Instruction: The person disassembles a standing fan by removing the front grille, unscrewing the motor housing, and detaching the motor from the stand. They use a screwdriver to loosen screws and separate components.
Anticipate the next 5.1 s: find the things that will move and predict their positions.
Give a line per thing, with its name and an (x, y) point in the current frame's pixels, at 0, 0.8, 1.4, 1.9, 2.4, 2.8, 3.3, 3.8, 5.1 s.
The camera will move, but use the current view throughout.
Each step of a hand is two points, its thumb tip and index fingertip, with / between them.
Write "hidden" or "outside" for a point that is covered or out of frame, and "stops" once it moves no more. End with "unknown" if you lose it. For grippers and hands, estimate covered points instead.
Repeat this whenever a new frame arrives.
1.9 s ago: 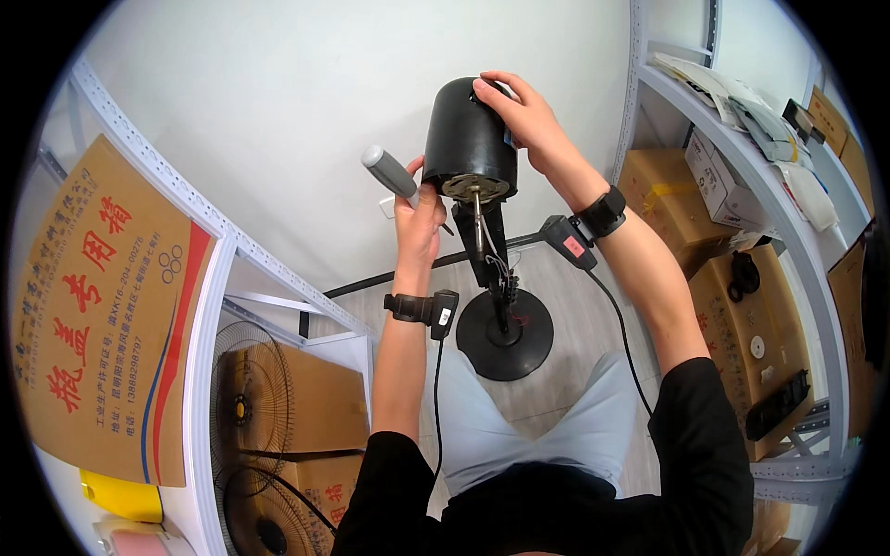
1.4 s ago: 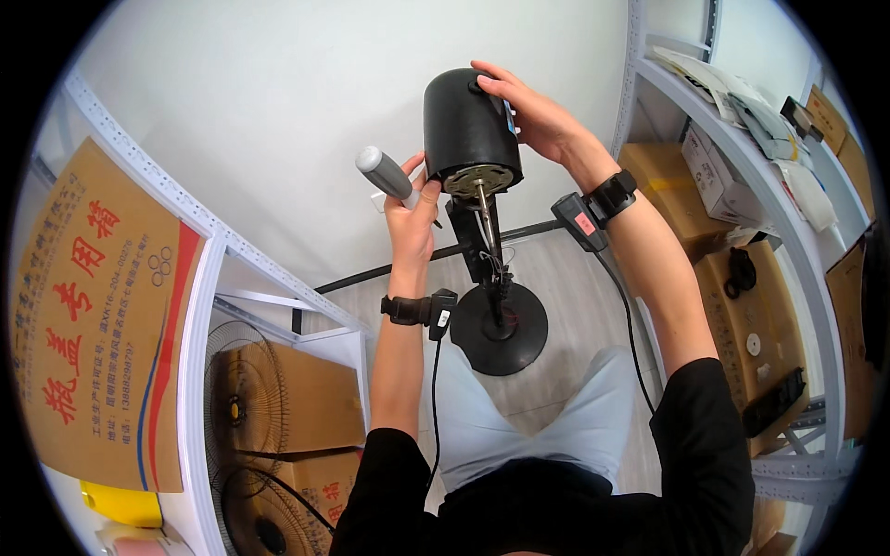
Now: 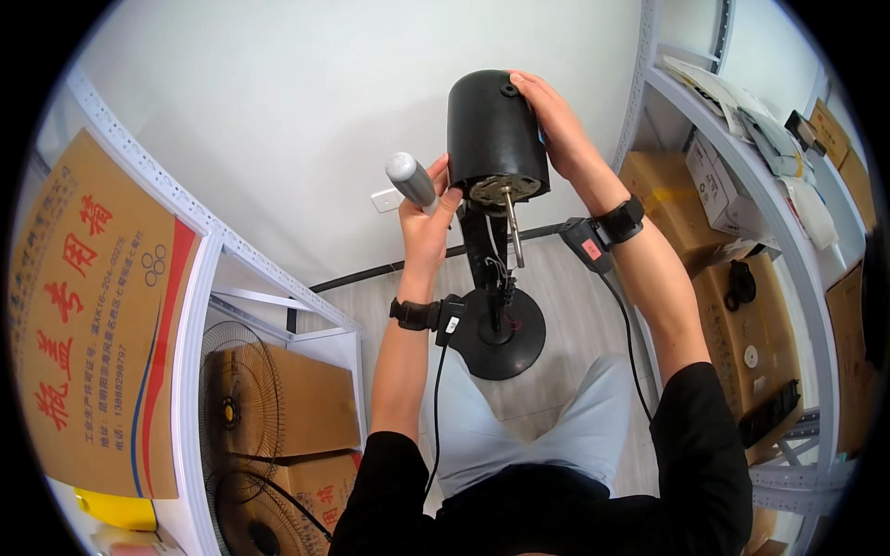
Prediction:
gray-handled screwdriver: (419, 188) (415, 178) (409, 174) (404, 171) (413, 167) (431, 165) (434, 193) (432, 197) (422, 200)
black fan motor housing: (496, 135) (488, 134) (488, 134) (481, 130) (483, 125) (479, 119) (492, 136) (487, 136) (483, 140)
right hand: (512, 77)/(500, 76) (498, 79)/(491, 79) (491, 79)/(483, 76) (512, 115)/(508, 88) (494, 101)/(492, 83) (483, 87)/(475, 78) (512, 187)/(525, 95) (511, 154)/(518, 97) (546, 156)/(515, 120)

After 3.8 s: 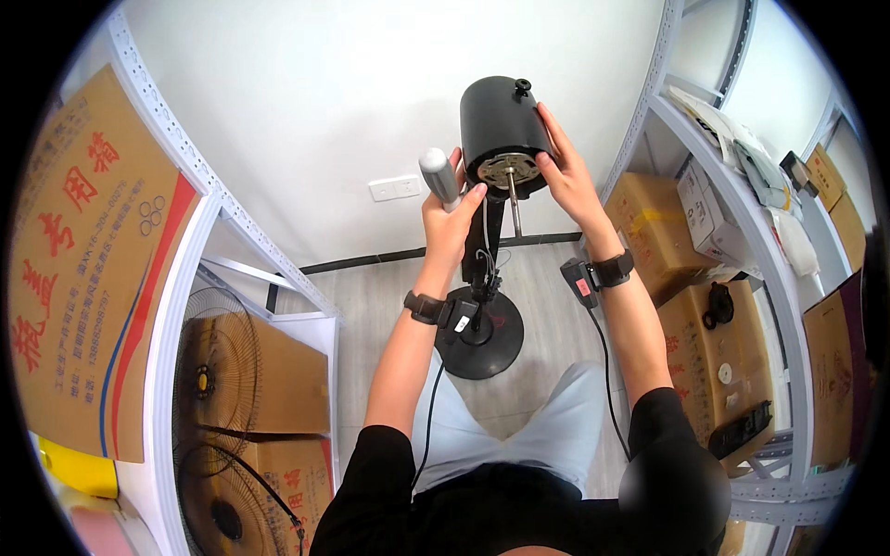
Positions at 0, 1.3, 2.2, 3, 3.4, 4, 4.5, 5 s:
gray-handled screwdriver: (444, 183) (433, 186) (418, 202) (415, 174) (409, 188) (406, 226) (423, 239) (435, 211)
black fan motor housing: (505, 133) (500, 137) (480, 150) (485, 158) (484, 154) (488, 155) (488, 157) (496, 153)
left hand: (479, 186)/(453, 155) (468, 191)/(452, 164) (457, 199)/(444, 201) (452, 189)/(452, 185) (441, 190)/(444, 182) (411, 219)/(416, 196) (456, 219)/(411, 205) (482, 200)/(454, 182)
right hand: (526, 153)/(539, 102) (558, 159)/(531, 124) (482, 213)/(493, 208) (502, 220)/(514, 225) (549, 172)/(564, 138) (512, 101)/(503, 94) (511, 103)/(505, 110) (513, 124)/(511, 103)

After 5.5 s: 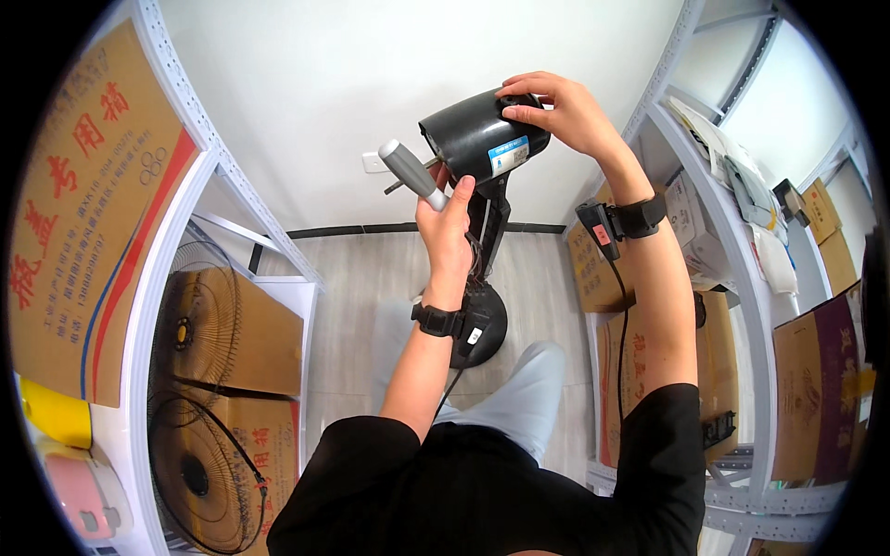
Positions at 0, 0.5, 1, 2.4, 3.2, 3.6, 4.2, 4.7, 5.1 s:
gray-handled screwdriver: (419, 179) (419, 179) (419, 182) (425, 168) (407, 183) (400, 202) (402, 211) (404, 203) (408, 186)
left hand: (468, 176)/(447, 159) (468, 179)/(447, 161) (466, 181)/(448, 164) (466, 168)/(457, 163) (453, 174)/(443, 164) (442, 178)/(434, 166) (443, 184)/(435, 172) (446, 178)/(438, 166) (447, 171)/(438, 163)
right hand: (507, 110)/(503, 94) (507, 96)/(505, 90) (510, 90)/(506, 83) (526, 88)/(516, 79) (506, 88)/(503, 77) (495, 95)/(500, 80) (497, 99)/(498, 82) (502, 96)/(503, 85) (516, 95)/(521, 81)

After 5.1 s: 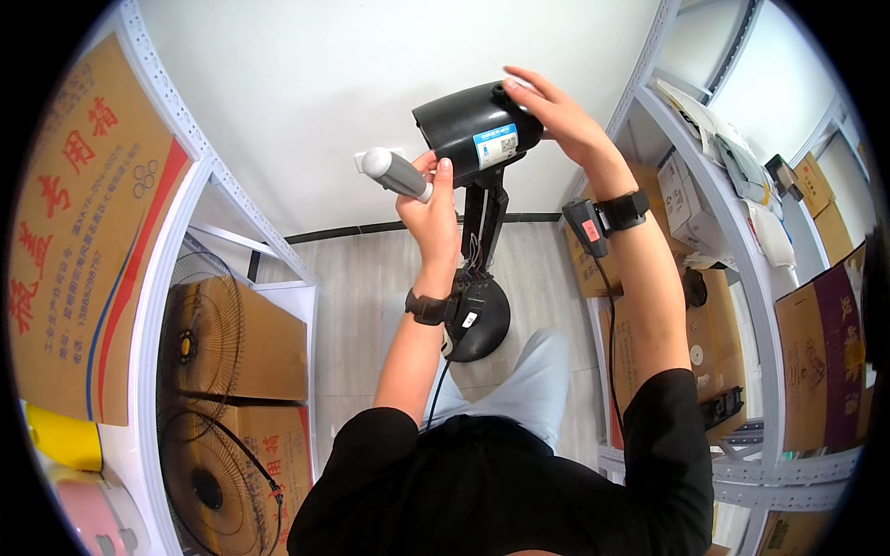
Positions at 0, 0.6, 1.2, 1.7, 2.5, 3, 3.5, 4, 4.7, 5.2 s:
gray-handled screwdriver: (405, 179) (502, 14) (499, 23) (491, 26) (488, 24) (496, 26) (500, 26) (491, 27) stops
left hand: (443, 163)/(433, 155) (538, 23)/outside (517, 42)/(512, 27) (507, 39)/(502, 37) (509, 54)/(501, 20) (507, 61)/(501, 40) (515, 70)/(511, 58) (512, 72)/(507, 65) (500, 73)/(493, 61) (505, 75)/(500, 67)
right hand: (507, 83)/(510, 70) outside outside outside outside outside outside outside outside outside

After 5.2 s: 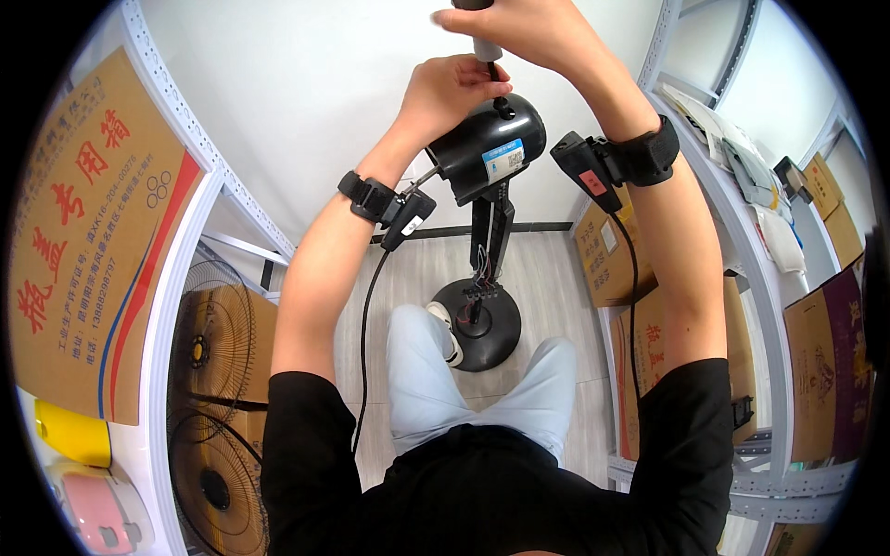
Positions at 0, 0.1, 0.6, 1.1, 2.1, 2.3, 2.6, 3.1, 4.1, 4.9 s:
gray-handled screwdriver: (485, 44) (482, 41) (483, 38) (485, 39) (485, 44) (484, 45) (483, 46) (485, 45) hidden (547, 179)
left hand: (504, 89)/(500, 81) (500, 84)/(495, 78) (506, 108)/(506, 86) (506, 112)/(505, 98) (517, 116)/(502, 105) (518, 114)/(502, 106) (519, 114)/(503, 107) (515, 113)/(503, 104) (510, 118)/(495, 94) (465, 165)/(448, 96)
right hand: (450, 10)/outside (446, 11)/outside (451, 2)/outside (459, 6)/outside (445, 2)/outside (443, 11)/outside (441, 9)/outside (457, 5)/outside outside (530, 139)/(522, 127)

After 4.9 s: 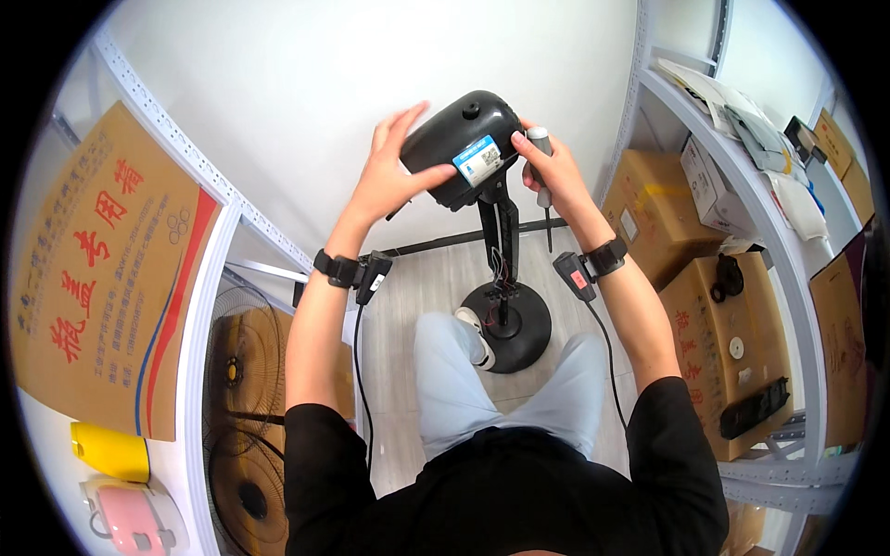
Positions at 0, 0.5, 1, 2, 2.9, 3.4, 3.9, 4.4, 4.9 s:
gray-handled screwdriver: (541, 174) (532, 185) (534, 178) (543, 170) (571, 163) (568, 156) (561, 156) (568, 163) (560, 154)
black fan motor housing: (463, 146) (467, 147) (475, 143) (481, 146) (485, 149) (482, 149) (466, 158) (468, 155) (473, 152)
left hand: (453, 172)/(428, 107) (487, 159)/(481, 100) (477, 178)/(476, 100) (468, 200)/(474, 106) (463, 199)/(487, 118) (467, 190)/(462, 96) (443, 185)/(404, 142) (468, 219)/(446, 200) (467, 206)/(454, 179)
right hand: (515, 136)/(511, 124) (515, 138)/(510, 127) (516, 137)/(520, 127) (519, 142)/(527, 130) (516, 118)/(519, 120) (495, 120)/(518, 119) (489, 118)/(516, 123) (501, 124)/(518, 122) (502, 115)/(510, 114)

